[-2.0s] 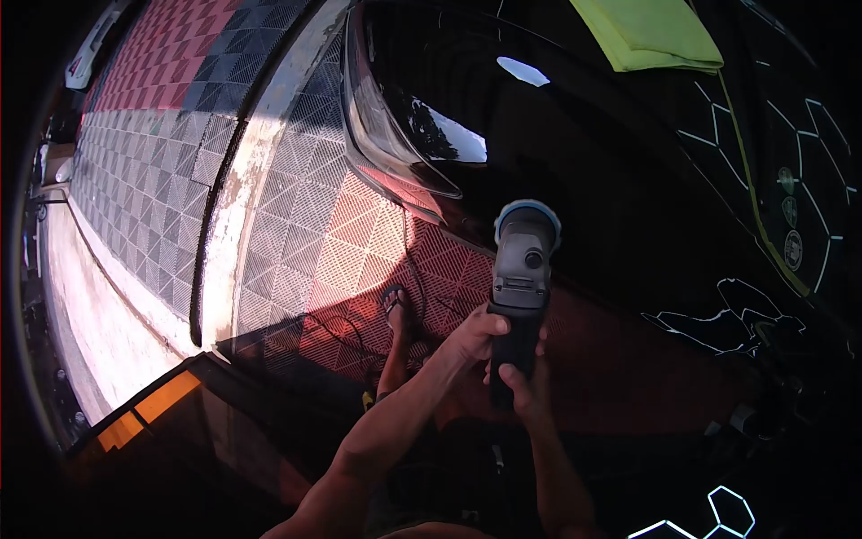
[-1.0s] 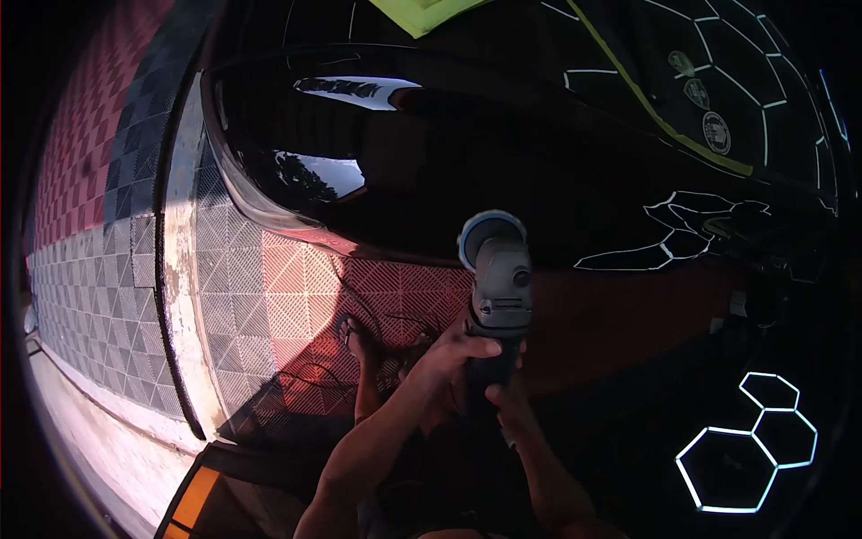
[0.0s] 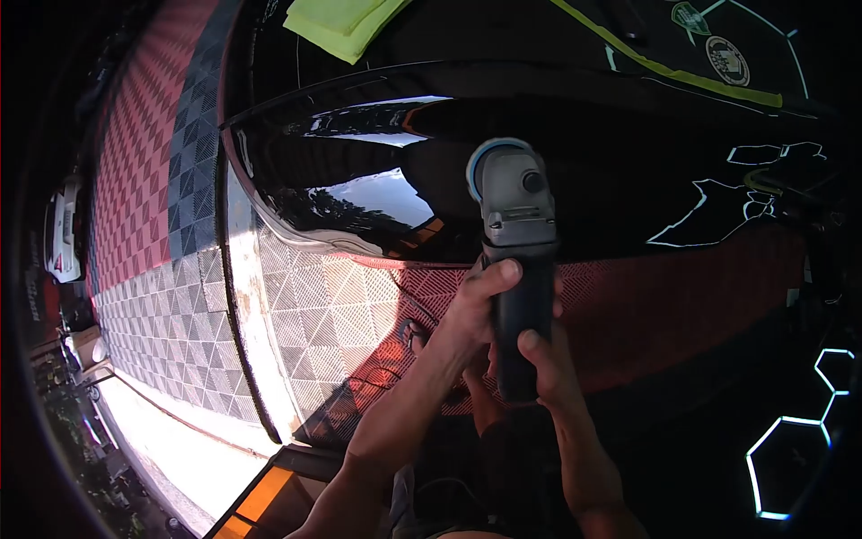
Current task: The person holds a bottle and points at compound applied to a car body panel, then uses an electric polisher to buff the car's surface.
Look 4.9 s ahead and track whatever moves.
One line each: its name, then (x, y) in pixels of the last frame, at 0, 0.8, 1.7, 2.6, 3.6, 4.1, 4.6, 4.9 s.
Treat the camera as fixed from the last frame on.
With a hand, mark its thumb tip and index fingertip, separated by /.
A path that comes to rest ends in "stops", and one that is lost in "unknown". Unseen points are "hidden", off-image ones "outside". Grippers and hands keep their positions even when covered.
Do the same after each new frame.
grey and black electric polisher: (519, 240) (485, 300) (541, 331) (493, 315) (427, 318) (397, 296) (372, 285) (330, 272)
left hand: (508, 265)/(550, 252) (465, 342)/(514, 303) (532, 377)/(545, 325) (472, 361)/(508, 313) (397, 364)/(440, 312) (372, 341)/(412, 282) (339, 324)/(379, 286) (306, 304)/(346, 275)
right hand: (528, 335)/(502, 322) (479, 389)/(493, 347) (520, 399)/(514, 365) (475, 390)/(479, 355) (450, 384)/(465, 351) (412, 362)/(431, 331) (380, 358)/(396, 336) (341, 338)/(357, 337)

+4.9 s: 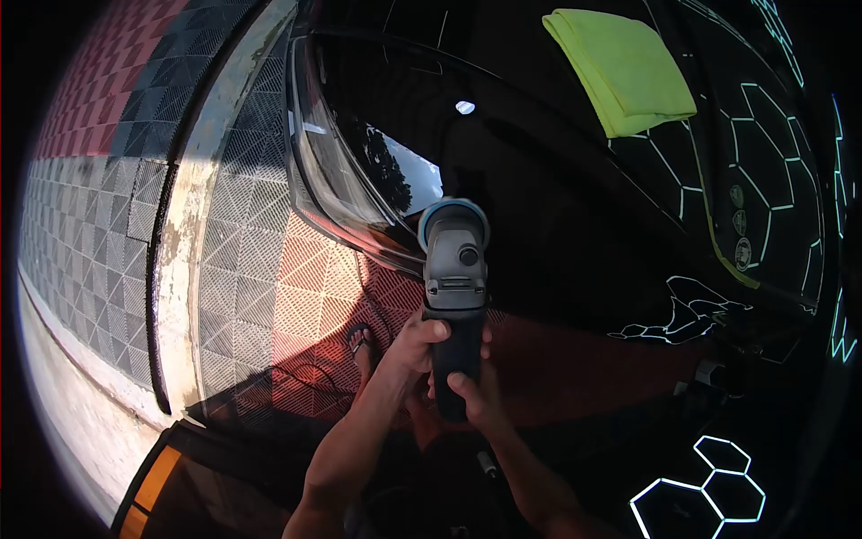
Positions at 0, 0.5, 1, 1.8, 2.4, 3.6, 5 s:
grey and black electric polisher: (455, 294) (554, 329) (552, 295) (564, 360) (633, 338) (596, 358) (565, 346)
left hand: (445, 332)/(484, 306) (557, 359)/(554, 342) (557, 321)/(569, 307) (586, 398)/(594, 369) (638, 366)/(633, 353) (629, 391)/(621, 362) (568, 375)/(570, 360)
right hand: (454, 373)/(439, 366) (528, 404)/(481, 379) (533, 372)/(507, 363) (536, 432)/(557, 383) (629, 398)/(591, 392) (574, 418)/(563, 387) (547, 410)/(530, 377)

